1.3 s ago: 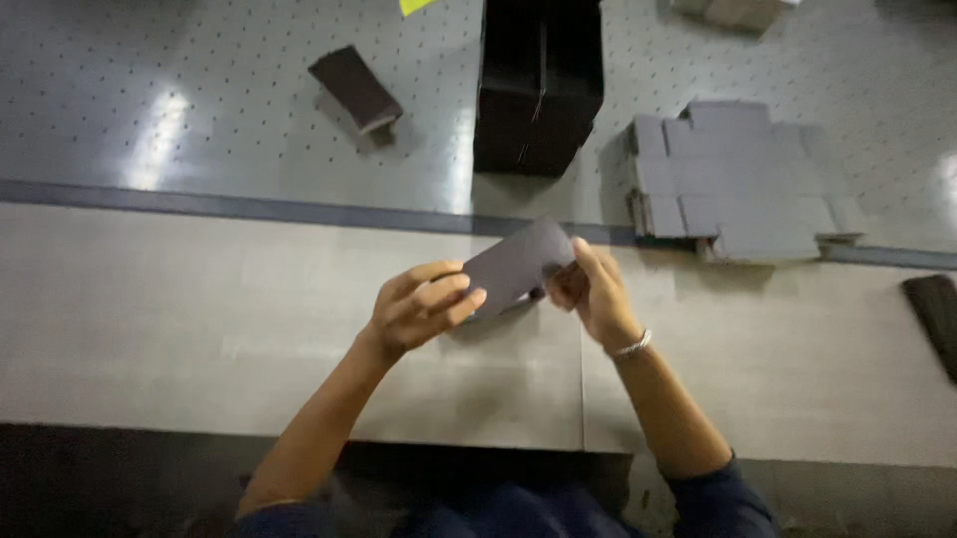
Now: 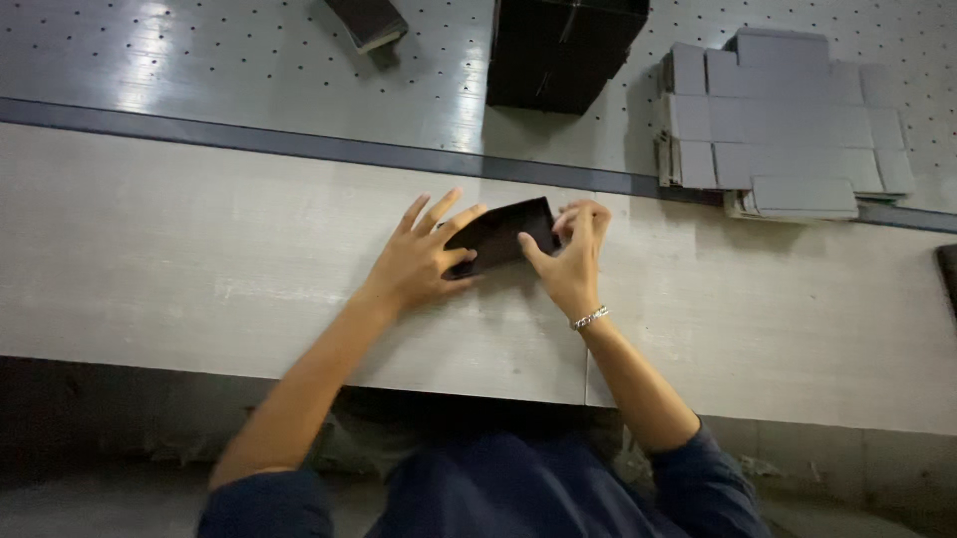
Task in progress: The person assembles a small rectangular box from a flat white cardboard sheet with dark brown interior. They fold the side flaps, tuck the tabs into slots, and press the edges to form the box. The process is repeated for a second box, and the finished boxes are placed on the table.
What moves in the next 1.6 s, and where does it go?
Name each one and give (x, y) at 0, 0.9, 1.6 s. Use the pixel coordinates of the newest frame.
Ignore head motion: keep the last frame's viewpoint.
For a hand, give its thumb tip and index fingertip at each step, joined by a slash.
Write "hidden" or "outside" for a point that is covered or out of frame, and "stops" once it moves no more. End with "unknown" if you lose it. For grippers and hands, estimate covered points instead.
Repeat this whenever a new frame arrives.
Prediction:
small dark cardboard box: (501, 238) (527, 236) outside
left hand: (484, 282)/(474, 255) (549, 279)/(536, 254) (426, 164)/(441, 152)
right hand: (523, 234)/(557, 228) (539, 274)/(539, 246) outside

